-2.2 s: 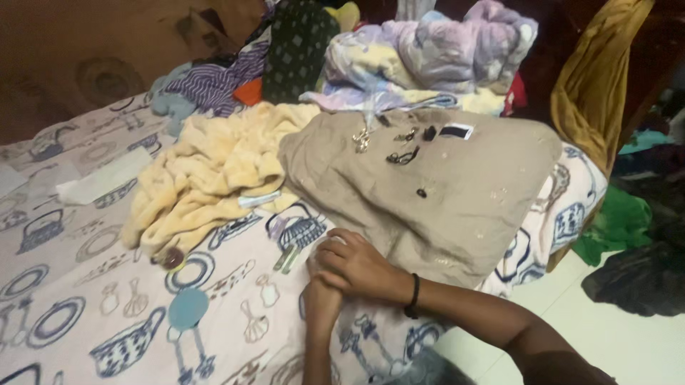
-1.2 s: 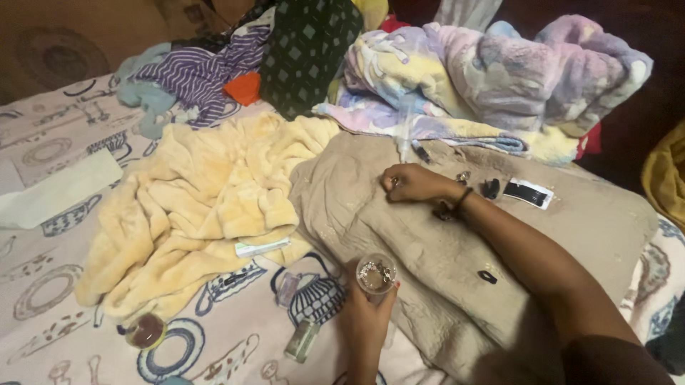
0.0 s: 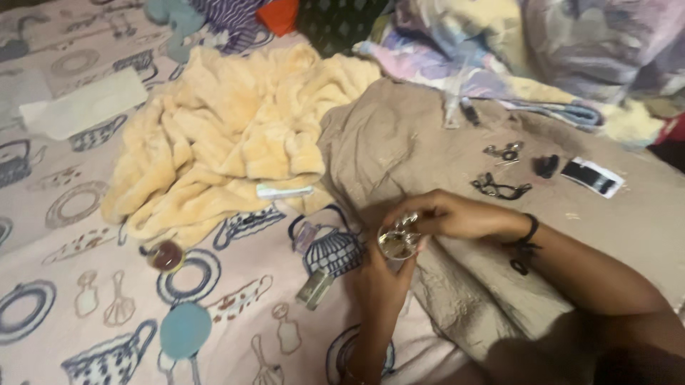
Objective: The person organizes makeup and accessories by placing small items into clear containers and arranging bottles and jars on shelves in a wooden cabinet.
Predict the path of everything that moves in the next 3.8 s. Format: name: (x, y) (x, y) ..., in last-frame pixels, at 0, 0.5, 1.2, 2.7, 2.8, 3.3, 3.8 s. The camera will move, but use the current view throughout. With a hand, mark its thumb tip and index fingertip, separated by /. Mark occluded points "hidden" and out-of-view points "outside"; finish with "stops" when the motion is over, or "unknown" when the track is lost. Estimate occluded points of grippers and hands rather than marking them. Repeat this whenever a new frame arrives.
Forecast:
small clear round jar: (398, 243) (394, 248) (406, 222) hidden hidden hidden hidden
small translucent plastic box: (305, 233) (305, 233) hidden hidden hidden hidden outside
left hand: (416, 253)/(378, 227) (417, 258)/(378, 226) (350, 247)/(354, 237) unknown
right hand: (412, 233)/(386, 225) (403, 267)/(382, 238) (424, 259)/(408, 214) unknown

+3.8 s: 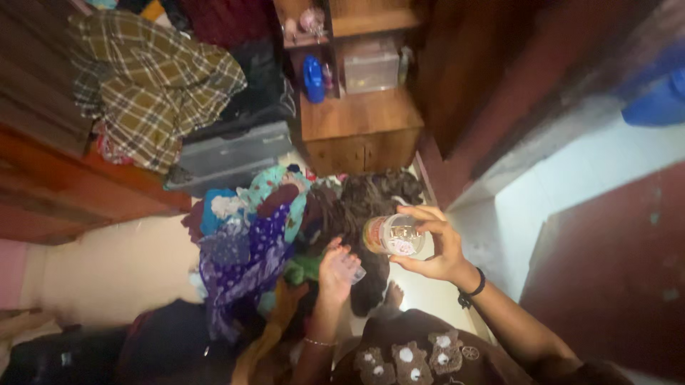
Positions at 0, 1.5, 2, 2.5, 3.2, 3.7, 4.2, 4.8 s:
small clear round jar: (394, 235) (341, 4) stops
small translucent plastic box: (348, 268) hidden (342, 29) (352, 17) stops
left hand: (336, 250)/(338, 242) (305, 92)/(309, 92) (331, 34)/(331, 35) (352, 43)/(350, 42) (348, 40)/(348, 34) (349, 44)/(349, 41) (348, 48)/(348, 45) (351, 42)/(345, 41)
right hand: (393, 261)/(417, 227) (354, 15)/outside (397, 40)/(398, 33) (352, 32)/(357, 19) (360, 30)/(367, 25) (362, 37)/(367, 34) (359, 29)/(366, 32) outside

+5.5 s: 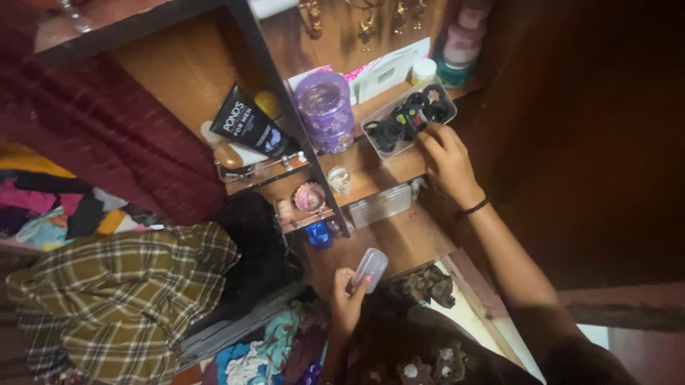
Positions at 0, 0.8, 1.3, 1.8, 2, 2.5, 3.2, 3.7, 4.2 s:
small translucent plastic box: (369, 271) (372, 274) (355, 277) (361, 233) (369, 227) (387, 257) (399, 257) (426, 208) (434, 173)
clear tub of black hair ties: (409, 118) (412, 172) (376, 170) stops
left hand: (368, 278)/(357, 278) (370, 282)/(360, 281) (354, 289)/(344, 288) (358, 252)/(350, 247) (362, 245)/(361, 240) (381, 276)/(377, 266) (390, 272)/(385, 260) (416, 223)/(413, 207) (428, 187)/(423, 177)
right hand: (427, 152)/(420, 135) (421, 196)/(418, 187) (395, 178)/(393, 161) (400, 186)/(404, 172) (392, 225)/(382, 204) (397, 265)/(393, 242) (400, 259)/(407, 241) (433, 206)/(435, 194) (444, 167)/(441, 160)

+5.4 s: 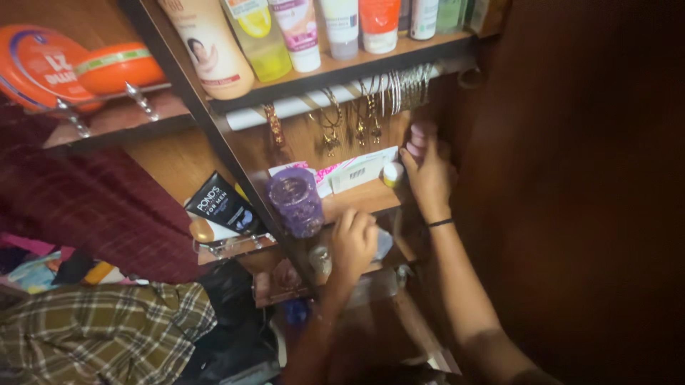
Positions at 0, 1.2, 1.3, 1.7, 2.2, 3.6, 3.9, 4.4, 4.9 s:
small translucent plastic box: (380, 243) (367, 238) (373, 238) (374, 256) hidden hidden hidden hidden hidden
small pink jar: (422, 133) (391, 166) (395, 165) (382, 179) (342, 198) stops
larger pink-lidded cream jar: (415, 151) (385, 183) (387, 181) (390, 179) stops
small yellow jar with white lid: (392, 174) (358, 191) (366, 189) stops
white and pink packet: (287, 168) (287, 168) (287, 168) (287, 168) (287, 168) (315, 169) (294, 168) (297, 157) (319, 141)
left hand: (372, 221)/(370, 211) (364, 207)/(344, 185) (369, 205)/(349, 182) (369, 223)/(346, 201) (318, 235)/(287, 227) (317, 223)/(291, 220) (317, 232)/(285, 227) (317, 230)/(289, 226) (320, 219)/(292, 218)
right hand: (402, 152)/(428, 125) (381, 176)/(397, 160) (385, 173)/(399, 158) (372, 192)/(386, 174) (357, 208)/(352, 190) (335, 184)/(329, 170) (321, 177)/(311, 163) (320, 160)/(319, 157) (351, 158)/(356, 156)

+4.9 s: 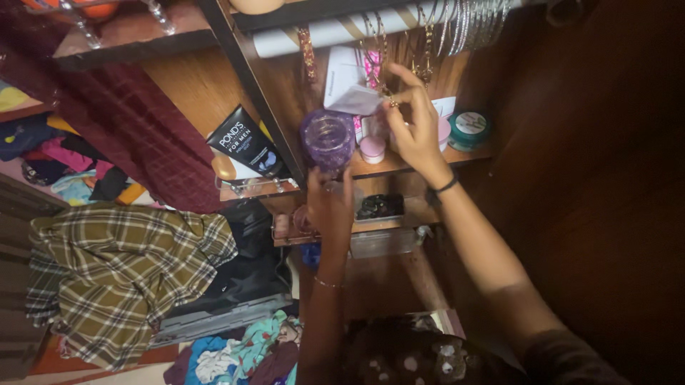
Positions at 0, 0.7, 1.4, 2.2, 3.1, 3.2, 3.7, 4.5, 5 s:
small translucent plastic box: hidden hidden (406, 242) (436, 177) (434, 211) (433, 215) (432, 236) (345, 372) (342, 343)
white and pink packet: (354, 80) (486, 72) (461, 76) (464, 83) (455, 101) (455, 104) (453, 109) (463, 114) (438, 177)
teal round jar: (470, 130) (470, 130) (467, 132) (468, 138) (459, 143) (458, 143) (452, 146) stops
left hand: (345, 170)/(316, 165) (448, 173)/(447, 150) (454, 148)/(452, 127) (445, 135)/(441, 129) (458, 157)/(455, 140) (457, 161)/(454, 137) (444, 198)/(438, 187) (335, 332)/(338, 345) (339, 312)/(334, 297)
right hand: (389, 104)/(396, 102) (493, 108)/(501, 101) (511, 81)/(508, 73) (487, 90)/(493, 91) (470, 94)/(473, 87) (471, 95)/(476, 91) (451, 130)/(455, 114) (467, 162)/(483, 142) (464, 218)/(460, 202)

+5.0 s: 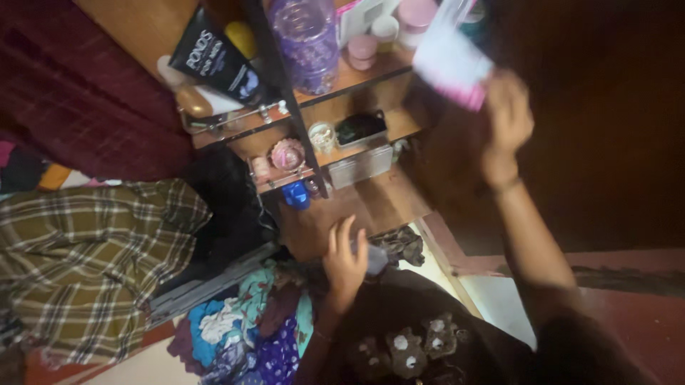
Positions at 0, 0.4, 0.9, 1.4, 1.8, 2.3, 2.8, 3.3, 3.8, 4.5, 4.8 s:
small translucent plastic box: (372, 259) (370, 261) (365, 268) (360, 276) (355, 283) (347, 280) (367, 260) hidden hidden hidden hidden
white and pink packet: (454, 64) (379, 232) (364, 239) (368, 239) (370, 235) (364, 241) (385, 221) outside outside outside outside
teal round jar: (470, 22) (470, 22) (470, 22) (470, 22) (470, 22) (470, 22) (470, 22) (470, 22) (463, 20) (470, 4) (467, 7)
left hand: (361, 232)/(353, 220) (361, 234)/(360, 220) (349, 225)/(359, 215) (355, 238)/(356, 232) (357, 239)/(355, 233) (338, 239)/(338, 235) (366, 216)/(363, 212) (457, 100)/(452, 73) (449, 64)/(450, 47) (451, 48)/(455, 16) (447, 55)/(457, 16)
right hand: (483, 104)/(481, 87) (412, 249)/(401, 233) (390, 262)/(389, 255) (374, 241)/(366, 221) (368, 218)/(364, 213) (370, 218)/(366, 213) (398, 205)/(391, 194) outside outside (496, 9)/outside (510, 25)/outside

